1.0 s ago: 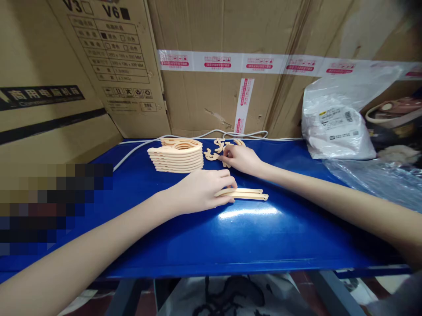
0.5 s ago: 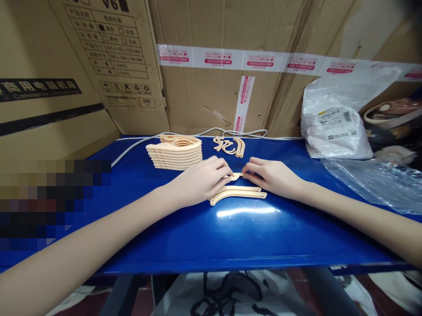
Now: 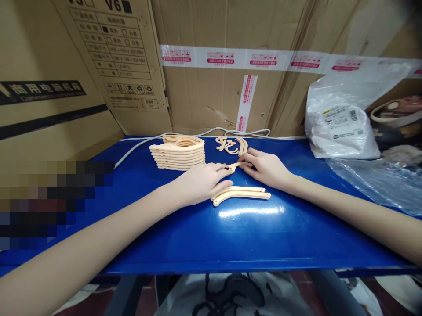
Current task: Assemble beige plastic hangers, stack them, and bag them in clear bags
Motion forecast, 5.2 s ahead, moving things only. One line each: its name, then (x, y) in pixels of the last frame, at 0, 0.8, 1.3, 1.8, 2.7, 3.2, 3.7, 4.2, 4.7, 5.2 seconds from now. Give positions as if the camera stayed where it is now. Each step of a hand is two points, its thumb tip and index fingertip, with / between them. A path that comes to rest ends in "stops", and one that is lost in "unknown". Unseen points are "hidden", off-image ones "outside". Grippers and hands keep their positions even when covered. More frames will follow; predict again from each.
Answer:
beige long hanger arm: (241, 194) (241, 194) (241, 194) (241, 194) (244, 195) (217, 191) (207, 175) (208, 179) (211, 178) (216, 175)
beige hanger hook: (231, 149) (231, 149) (231, 149) (240, 140) (247, 158) (249, 156) (248, 157) stops
small beige hanger end piece: (231, 168) (227, 167) (220, 168) stops
left hand: (231, 183)/(234, 170) (235, 188)/(230, 171) (232, 198)/(230, 186) (229, 194)/(223, 184) (230, 191)/(224, 191) (235, 151)/(232, 164) (230, 175)/(214, 179) (227, 187)/(218, 183) (226, 179)/(222, 182) (231, 175)/(230, 176)
right hand: (241, 164)/(239, 164) (239, 162)/(231, 159) (232, 152)/(227, 152) (238, 145)/(241, 150) (244, 165)/(243, 165) (245, 163)/(249, 158) (247, 164)/(250, 153) (246, 165)/(244, 136) (243, 169)/(238, 164) (245, 167)/(242, 164)

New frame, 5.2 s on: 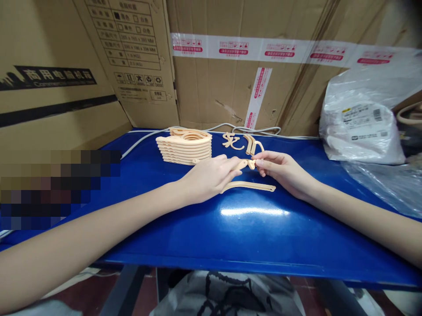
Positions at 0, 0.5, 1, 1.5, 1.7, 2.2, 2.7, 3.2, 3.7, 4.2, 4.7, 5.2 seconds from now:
beige long hanger arm: (224, 170) (225, 170) (226, 174) (224, 175) (225, 174) (225, 174) (222, 172) (217, 171) (213, 172) (214, 171) (214, 171) (217, 178)
beige hanger hook: (258, 152) (258, 153) (258, 156) (259, 158) (260, 159) (260, 159) (265, 157) (269, 160) (262, 160) (261, 160) (258, 155) (245, 146)
left hand: (240, 171)/(238, 173) (242, 174)/(240, 172) (242, 179)/(242, 172) (237, 181)/(237, 180) (234, 180)/(237, 177) (238, 177)/(242, 176) (234, 177)/(240, 172) (239, 176)/(249, 162) (235, 176)/(240, 168) (234, 179)/(242, 171) (241, 173)/(237, 170) (242, 171)/(235, 173)
right hand: (256, 163)/(252, 161) (255, 164)/(252, 166) (255, 167)/(253, 170) (256, 171)/(253, 174) (256, 171)/(256, 174) (257, 171)/(257, 176) (257, 169)/(259, 174) (259, 171)/(262, 178) (253, 172)/(250, 174) (254, 173)/(249, 175) (256, 172)/(251, 160) (252, 186)/(246, 185)

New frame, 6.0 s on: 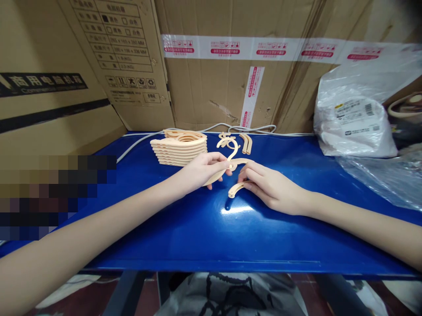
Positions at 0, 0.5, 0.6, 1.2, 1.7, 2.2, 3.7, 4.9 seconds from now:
beige long hanger arm: (212, 178) (208, 182) (207, 182) (207, 184) (209, 185) (207, 187) (208, 186) (211, 184)
beige long hanger arm: (249, 184) (252, 182) (253, 182) (256, 180) (257, 179) (255, 181) (254, 184) (256, 176)
left hand: (236, 164)/(232, 169) (235, 163)/(233, 169) (235, 163)/(233, 169) (235, 165)/(234, 169) (238, 169)/(241, 168) (237, 170)/(242, 168) (236, 174)/(238, 177) (232, 169)/(233, 177)
right hand: (245, 184)/(243, 188) (247, 184)/(249, 188) (244, 189)/(249, 190) (245, 182)/(241, 183) (246, 181)/(238, 177) (245, 181)/(238, 178) (244, 187)/(233, 176) (245, 179)/(242, 175)

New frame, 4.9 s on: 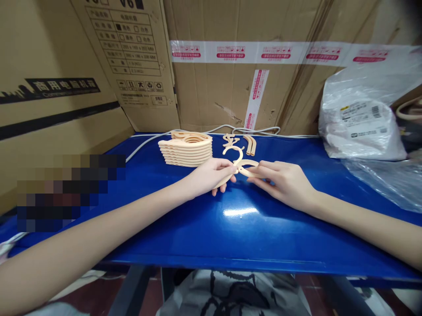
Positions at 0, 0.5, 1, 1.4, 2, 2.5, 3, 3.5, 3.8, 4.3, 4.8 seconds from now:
beige hanger hook: (235, 154) (238, 157) (241, 160) (233, 153) (243, 157) (242, 158) (242, 154) (243, 155) (247, 160) (244, 155) (246, 160)
left hand: (237, 169)/(238, 177) (243, 171)/(246, 176) (245, 179)/(245, 179) (240, 166)/(239, 169) (244, 174)/(248, 172) (244, 176)/(247, 176) (243, 179)/(244, 176) (242, 176)/(245, 176) (242, 179)/(247, 181) (241, 174)/(244, 172) (246, 178)/(245, 180)
right hand: (250, 179)/(247, 176) (251, 180)/(248, 176) (252, 181)/(247, 176) (250, 182)/(245, 178) (251, 184)/(246, 179) (251, 184)/(250, 181) (250, 187)/(247, 182) (251, 185)/(250, 183) (253, 184)/(255, 183) (251, 186)/(251, 183) (250, 186)/(251, 183)

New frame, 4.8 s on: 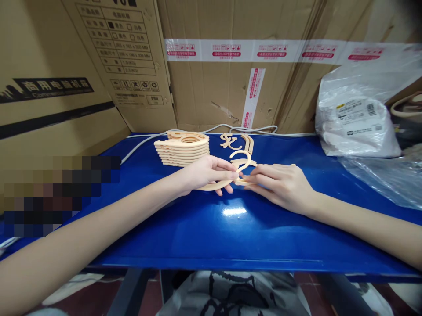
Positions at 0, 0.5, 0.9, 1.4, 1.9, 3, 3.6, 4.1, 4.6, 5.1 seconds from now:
beige long hanger arm: (213, 186) (214, 186) (213, 186) (212, 186) (210, 178) (245, 189) (257, 178) (254, 177) (253, 178) (250, 177)
beige long hanger arm: (262, 181) (260, 183) (260, 184) (259, 181) (258, 171) (250, 152) (255, 153) (253, 156) (251, 163) (250, 162)
beige hanger hook: (243, 159) (240, 152) (240, 152) (240, 152) (240, 159) (249, 159) (256, 161) (254, 163) (253, 168) (256, 164)
small beige hanger end piece: (243, 162) (243, 162) (243, 162) (243, 162) (243, 162) (243, 162) (243, 162) (233, 164) (228, 167) (222, 170)
left hand: (243, 177)/(242, 179) (243, 175)/(240, 176) (241, 174)/(240, 175) (240, 171)/(241, 175) (240, 179)/(238, 177) (241, 196)/(245, 192) (247, 198)/(243, 169) (223, 179)/(229, 174) (216, 173)/(226, 172) (220, 153)/(225, 161)
right hand: (247, 185)/(248, 182) (249, 186)/(245, 181) (248, 186)/(244, 181) (247, 184)/(246, 182) (246, 179)/(252, 174) (253, 163)/(255, 164) (262, 156)/(266, 152) (261, 160)/(259, 152) (258, 162)/(255, 155) (244, 180)/(244, 179)

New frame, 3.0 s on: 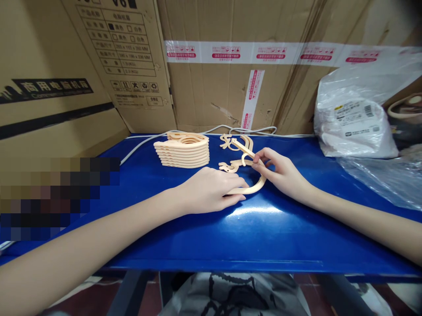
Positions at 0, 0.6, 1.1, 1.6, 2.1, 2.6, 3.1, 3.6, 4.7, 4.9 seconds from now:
beige long hanger arm: (245, 190) (256, 179) (254, 178) (252, 179) (250, 178) (255, 175) (257, 174) (256, 175) (257, 177) (256, 178)
beige long hanger arm: (249, 153) (255, 154) (253, 157) (251, 163) (250, 163) (261, 153) stops
beige hanger hook: (249, 160) (256, 162) (254, 164) (253, 169) (256, 165) (259, 160) stops
small beige hanger end piece: (237, 163) (237, 163) (232, 165) (227, 168) (221, 171) (220, 160) (226, 153) (227, 166) (229, 176) (229, 177)
small beige hanger end piece: (228, 168) (235, 167) stops
left hand: (241, 197)/(245, 193) (246, 199)/(242, 170) (223, 180)/(229, 174) (216, 174)/(225, 173) (220, 154)/(225, 162) (216, 150)/(226, 157) (222, 159)/(231, 149) (232, 168)/(222, 176) (234, 179)/(223, 178) (233, 179)/(222, 177)
right hand: (253, 164)/(254, 165) (262, 157)/(266, 153) (261, 161)/(259, 153) (257, 163)/(255, 156) (244, 181)/(244, 180) (249, 177)/(247, 176) (249, 176)/(247, 171) (249, 177)/(244, 172) (249, 181)/(244, 175) (249, 181)/(242, 174)

